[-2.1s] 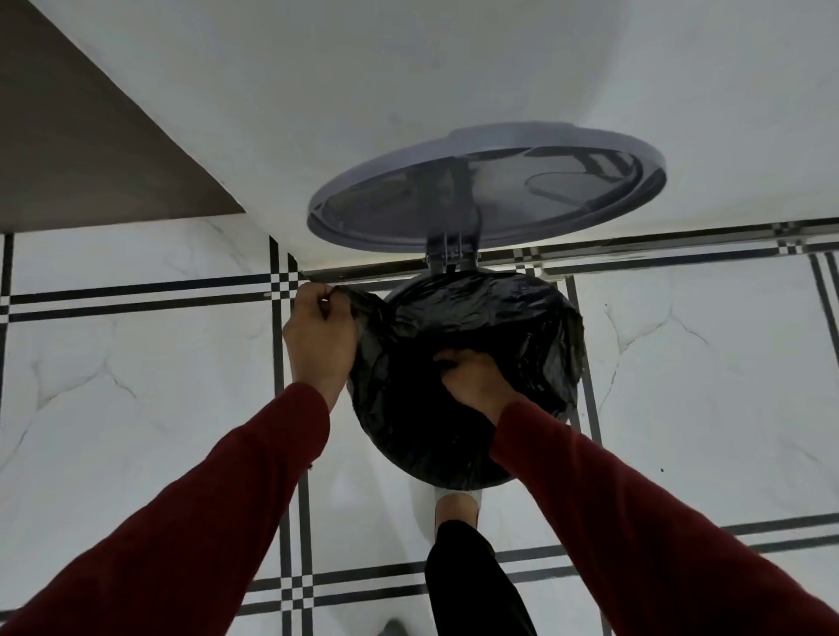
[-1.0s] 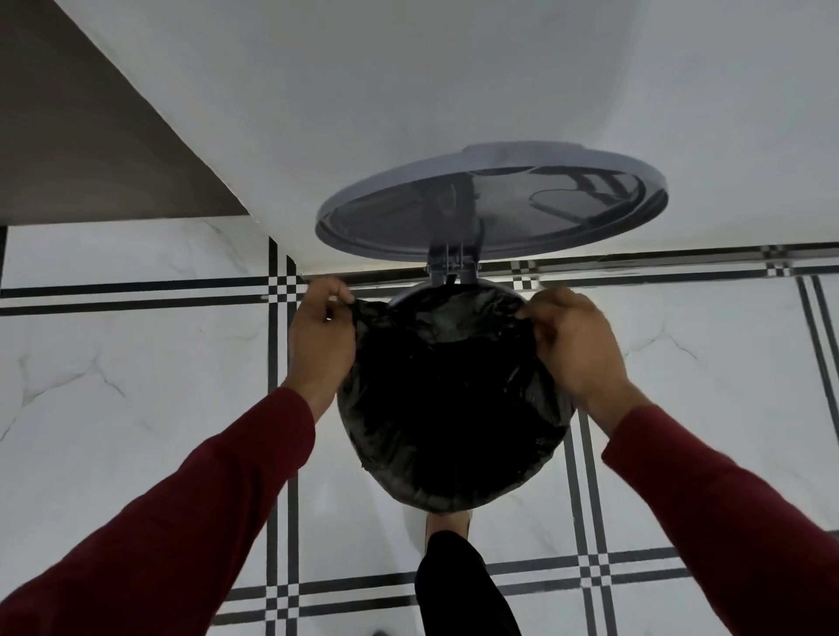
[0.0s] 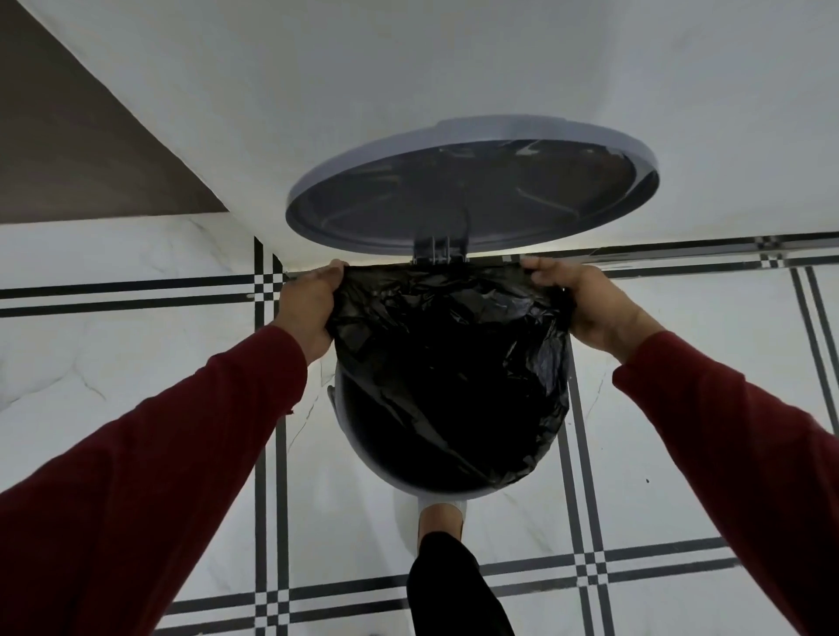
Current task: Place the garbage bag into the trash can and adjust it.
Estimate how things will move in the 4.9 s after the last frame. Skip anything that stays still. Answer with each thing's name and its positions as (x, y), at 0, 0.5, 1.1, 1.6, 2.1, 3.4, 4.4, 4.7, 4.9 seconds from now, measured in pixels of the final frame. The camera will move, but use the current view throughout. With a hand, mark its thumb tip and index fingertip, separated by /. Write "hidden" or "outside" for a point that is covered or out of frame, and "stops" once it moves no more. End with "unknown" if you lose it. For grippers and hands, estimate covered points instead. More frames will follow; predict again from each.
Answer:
left hand: (345, 266)/(353, 274) (331, 351)/(346, 334) (339, 421)/(337, 417) (353, 462)/(352, 453) (332, 388)/(340, 387) (339, 314)/(353, 291) (375, 302)/(374, 306) stops
right hand: (535, 283)/(519, 269) (549, 327)/(533, 333) (550, 438)/(536, 419) (542, 448)/(541, 440) (563, 403)/(561, 392) (550, 321)/(536, 308) (427, 372)/(429, 371) (423, 379)/(427, 360) (437, 377)/(442, 371)

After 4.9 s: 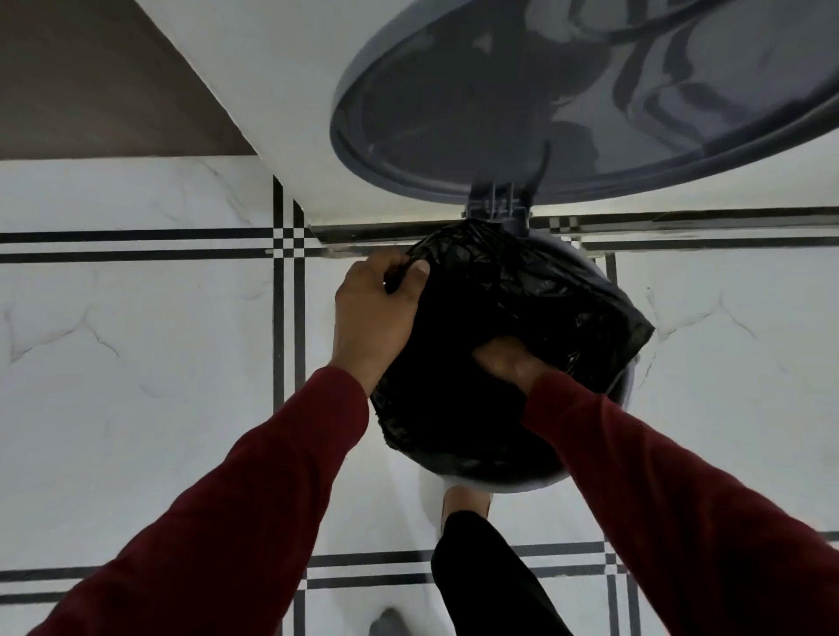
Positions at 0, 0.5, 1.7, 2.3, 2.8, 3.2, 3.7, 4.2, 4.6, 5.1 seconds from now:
black garbage bag: (496, 344) (504, 348) (505, 358) (498, 354) (503, 353) stops
left hand: (420, 261)/(416, 264) (460, 375)/(440, 363) (438, 469)/(392, 460) (421, 464)/(422, 460) (384, 407)/(389, 402) (365, 391)/(372, 373) (361, 373)/(367, 353) (376, 330)/(372, 321) (376, 327)/(389, 299) (367, 311)/(387, 304)
right hand: (474, 352)/(478, 345) (549, 403)/(569, 374) (593, 470)/(582, 451) (590, 463)/(595, 454) (624, 411)/(618, 415) (632, 409)/(632, 395) (629, 383)/(636, 383) (619, 355)/(608, 371) (639, 367)/(623, 382) (632, 377)/(629, 380)

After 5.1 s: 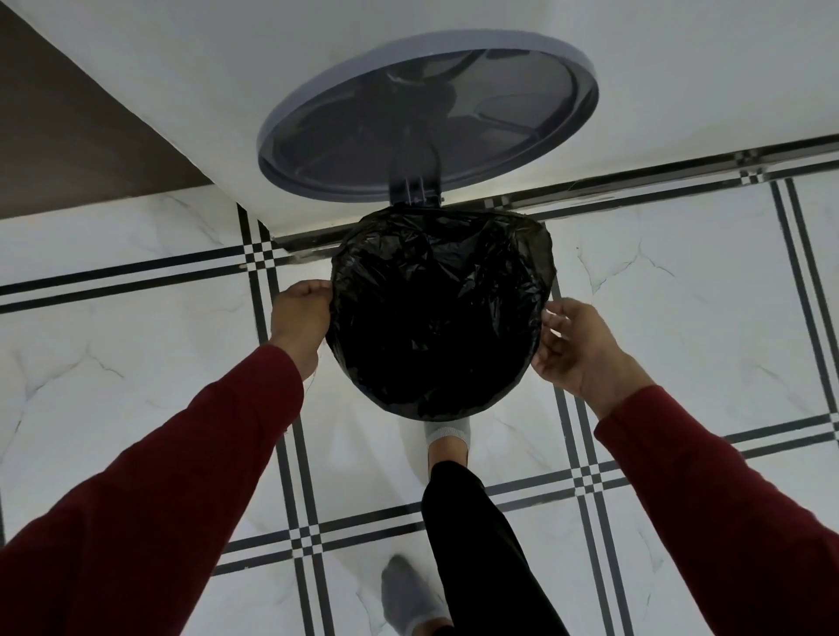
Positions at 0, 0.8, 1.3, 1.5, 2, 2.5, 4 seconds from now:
left hand: (326, 297)/(340, 289) (328, 282)/(338, 280) (343, 267)/(350, 274) (339, 281)/(349, 275) (349, 249)/(351, 259) (355, 247)/(363, 259) (363, 229)/(357, 240)
right hand: (540, 315)/(536, 318) (523, 297)/(522, 316) (543, 295)/(526, 325) (534, 317)/(531, 325) (533, 313)/(529, 320) (545, 303)/(525, 321) (518, 249)/(517, 271)

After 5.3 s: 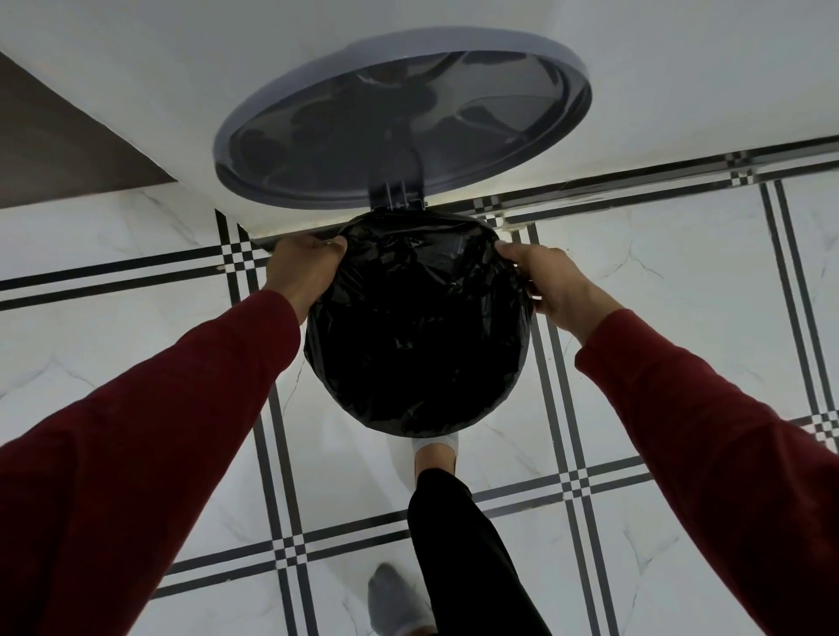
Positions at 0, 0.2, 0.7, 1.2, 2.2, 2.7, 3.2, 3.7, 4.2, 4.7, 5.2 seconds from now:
left hand: (343, 237)/(336, 255) (344, 237)/(333, 256) (341, 238)/(336, 261) (338, 238)/(331, 263) (333, 240)/(333, 268) (334, 240)/(333, 268) (332, 240)/(341, 264) (336, 248)/(344, 255) (361, 212)/(360, 241) (336, 219)/(336, 237) (333, 247)/(338, 284)
right hand: (497, 251)/(493, 266) (497, 245)/(497, 259) (490, 239)/(484, 253) (478, 226)/(479, 244) (467, 225)/(464, 230) (448, 202)/(466, 245) (442, 201)/(472, 243) (445, 202)/(463, 244) (445, 200)/(472, 244) (468, 192)/(475, 241) (503, 236)/(499, 269)

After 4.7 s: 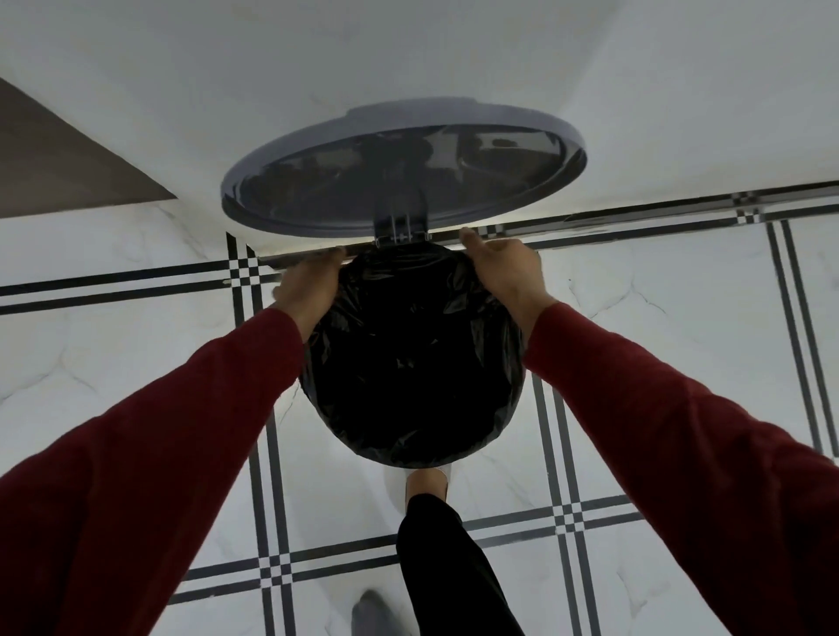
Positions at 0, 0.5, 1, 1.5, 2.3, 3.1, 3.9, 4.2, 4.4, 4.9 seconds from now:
left hand: (337, 246)/(338, 262) (333, 274)/(336, 309) (333, 274)/(328, 311) (335, 273)/(328, 314) (320, 384)/(335, 376) (299, 336)/(276, 339) (350, 258)/(347, 244) (332, 296)/(341, 292) (331, 297)/(336, 298) (335, 293)/(336, 297)
right hand: (467, 226)/(473, 273) (501, 270)/(497, 301) (496, 261)/(490, 295) (499, 262)/(492, 297) (521, 376)/(515, 376) (546, 342)/(543, 323) (497, 243)/(494, 241) (479, 268)/(470, 285) (480, 260)/(472, 293) (474, 256)/(486, 294)

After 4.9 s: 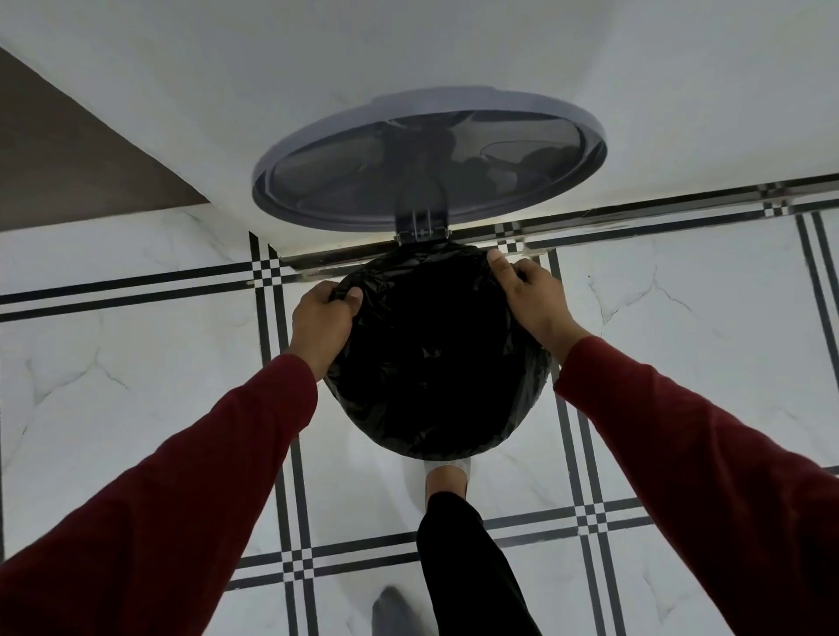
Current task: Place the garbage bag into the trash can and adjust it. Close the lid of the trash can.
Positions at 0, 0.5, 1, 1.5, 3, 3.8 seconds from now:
left hand: (355, 289)/(356, 294) (359, 288)/(353, 303) (342, 286)/(342, 302) (341, 292)/(343, 308) (333, 379)/(345, 373) (306, 223)/(281, 197)
right hand: (492, 250)/(505, 289) (491, 249)/(518, 294) (511, 249)/(512, 289) (535, 301)/(519, 294) (546, 376)/(540, 364) (619, 222)/(624, 183)

